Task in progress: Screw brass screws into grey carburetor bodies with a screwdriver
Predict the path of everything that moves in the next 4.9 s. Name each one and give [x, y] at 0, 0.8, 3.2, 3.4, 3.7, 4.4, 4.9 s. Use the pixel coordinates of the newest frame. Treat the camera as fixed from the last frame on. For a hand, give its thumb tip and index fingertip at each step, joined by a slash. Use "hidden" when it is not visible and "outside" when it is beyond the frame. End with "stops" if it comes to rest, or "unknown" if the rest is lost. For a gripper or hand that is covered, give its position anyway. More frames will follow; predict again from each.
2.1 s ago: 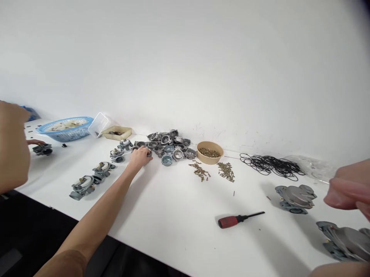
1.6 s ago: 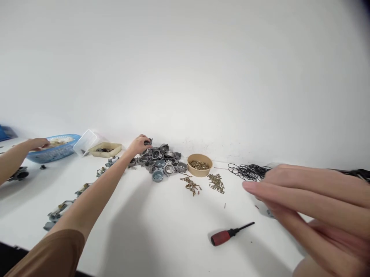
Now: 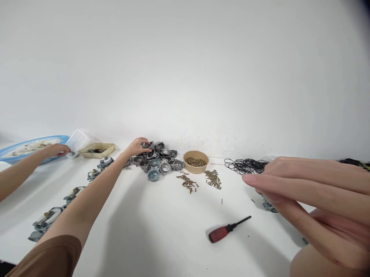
grey carburetor body: [47, 222] [47, 222] hidden hidden [188, 203] [175, 200] [175, 200]
grey carburetor body: [74, 195] [74, 195] [188, 196] [201, 202] [200, 203] [194, 201] [194, 201]
left hand: [152, 150]/[150, 145] [155, 142]/[153, 139] [189, 207]/[195, 197] [200, 214]/[207, 204] [194, 213]/[204, 208] [178, 184]/[180, 180] [155, 181]/[156, 176]
right hand: [282, 179]/[251, 182] [277, 186]/[254, 178] [224, 175]/[210, 171] [225, 170]/[213, 170] [219, 161]/[211, 163] [178, 166]/[173, 159] [165, 174]/[159, 167]

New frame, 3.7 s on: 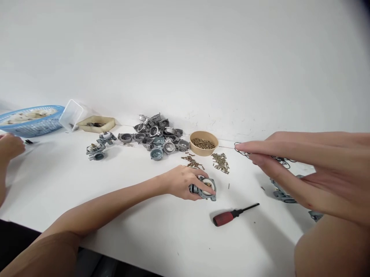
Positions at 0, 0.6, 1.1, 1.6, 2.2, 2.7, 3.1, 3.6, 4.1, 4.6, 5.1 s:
grey carburetor body: [194, 187] [179, 182] [179, 182] [179, 182] [179, 182] [179, 182] [179, 182] [179, 182] [179, 182] [179, 182] [178, 185]
blue-grey metal bowl cover: [157, 154] [154, 154] [152, 155] [150, 152] [144, 143] [147, 150] [150, 155] [151, 157] [169, 165] [180, 178] [179, 179]
grey metal bowl cover: [169, 147] [167, 149] [166, 150] [173, 157] [166, 151] [164, 154] [168, 158] [169, 155] [209, 167] [203, 182] [202, 183]
left hand: [201, 198]/[212, 194] [185, 168]/[187, 164] [159, 161]/[160, 156] [159, 155]/[159, 146] [151, 152]/[151, 135] unknown
right hand: [261, 150]/[244, 153] [185, 147]/[179, 139] [170, 154]/[163, 146] [177, 162]/[176, 155] [175, 162]/[170, 155] [172, 164]/[165, 157] [172, 167]/[164, 156] [173, 162]/[163, 149] [213, 178]/[202, 157] [209, 191]/[194, 173] [204, 194]/[192, 175]

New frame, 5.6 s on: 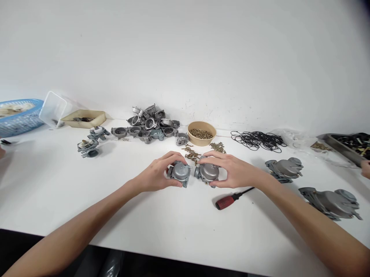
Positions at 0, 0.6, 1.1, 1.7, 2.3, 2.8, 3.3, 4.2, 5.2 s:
brass screw: hidden hidden hidden [182, 151] [166, 161] [173, 181] [173, 178] [174, 179] hidden
brass screw: hidden hidden hidden [197, 155] [220, 151] [219, 167] stops
left hand: [183, 184]/[185, 165] [173, 147]/[177, 152] [185, 158]/[187, 154] [183, 150]/[181, 151] [164, 161]/[165, 161] [171, 180]/[172, 181] [171, 177]/[173, 179] [170, 178]/[173, 180] [173, 176]/[179, 172]
right hand: [209, 183]/[197, 164] [214, 146]/[204, 144] [201, 157]/[193, 153] [196, 156]/[198, 156] [223, 152]/[220, 154] [225, 166]/[221, 169] [226, 166]/[221, 171] [227, 167]/[225, 168] [219, 171]/[215, 168]

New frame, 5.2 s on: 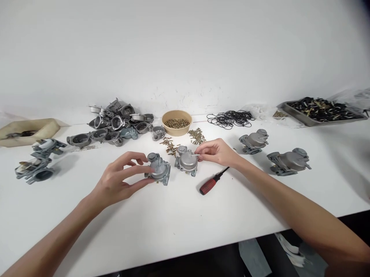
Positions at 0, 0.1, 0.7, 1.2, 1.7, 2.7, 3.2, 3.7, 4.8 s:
left hand: [149, 176]/[153, 170] [152, 176]/[155, 164] [158, 183]/[160, 160] [153, 179]/[160, 164] [161, 181]/[158, 163] [187, 173]/[197, 151] [187, 171]/[198, 151] [197, 168]/[193, 144] [195, 168]/[194, 159]
right hand: [197, 157]/[195, 155] [197, 158]/[194, 155] [198, 160]/[197, 157] [199, 150]/[198, 148] [197, 153]/[195, 152] [200, 153]/[198, 152] [202, 155]/[199, 153] [202, 155]/[197, 154] [202, 163]/[200, 164]

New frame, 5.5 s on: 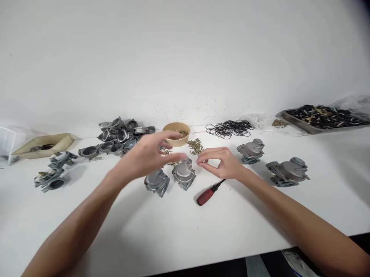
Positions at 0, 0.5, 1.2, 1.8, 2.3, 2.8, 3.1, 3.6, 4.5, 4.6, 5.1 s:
brass screw: hidden hidden [170, 154] [157, 160] [158, 177] [157, 180] [158, 179] [158, 179] [154, 229] stops
brass screw: hidden hidden [162, 153] [156, 153] [153, 153] [158, 156] [159, 155] [159, 155] [159, 158] [161, 161] [164, 168]
left hand: [185, 158]/[183, 139] [159, 156]/[164, 155] [162, 154]/[164, 153] [154, 157]/[157, 157] [149, 154]/[154, 152] [155, 158]/[160, 156] [155, 157]/[161, 156] [155, 158]/[161, 156] [157, 159]/[162, 155] [158, 162]/[163, 156] [166, 172]/[167, 159]
right hand: [200, 164]/[198, 166] [176, 151]/[173, 149] [173, 156]/[175, 154] [170, 157]/[173, 155] [171, 173]/[172, 170] [171, 175]/[174, 171] [172, 175]/[176, 173] [174, 176]/[176, 175] [171, 170]/[172, 170] [166, 165]/[167, 162] [166, 172]/[164, 172]

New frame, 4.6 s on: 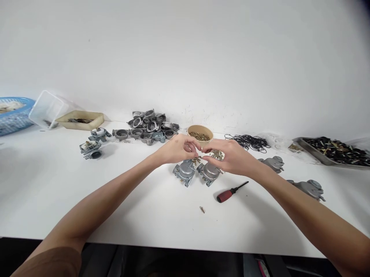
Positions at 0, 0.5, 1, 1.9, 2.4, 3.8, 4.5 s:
brass screw: [202, 209] [202, 209] [202, 209] [202, 209] [202, 209] [212, 185] [208, 160]
brass screw: [198, 155] [204, 161] [206, 161] [190, 170] [191, 173] hidden hidden
left hand: [196, 156]/[200, 152] [206, 164]/[207, 155] [202, 166]/[200, 154] [184, 179]/[189, 170] [185, 178]/[193, 168] [198, 177]/[201, 156] [204, 161]/[208, 163]
right hand: [205, 159]/[203, 157] [206, 165]/[203, 165] [211, 162]/[207, 164] [193, 170]/[193, 172] [193, 170]/[195, 176] [217, 187]/[214, 190] [214, 174]/[210, 160]

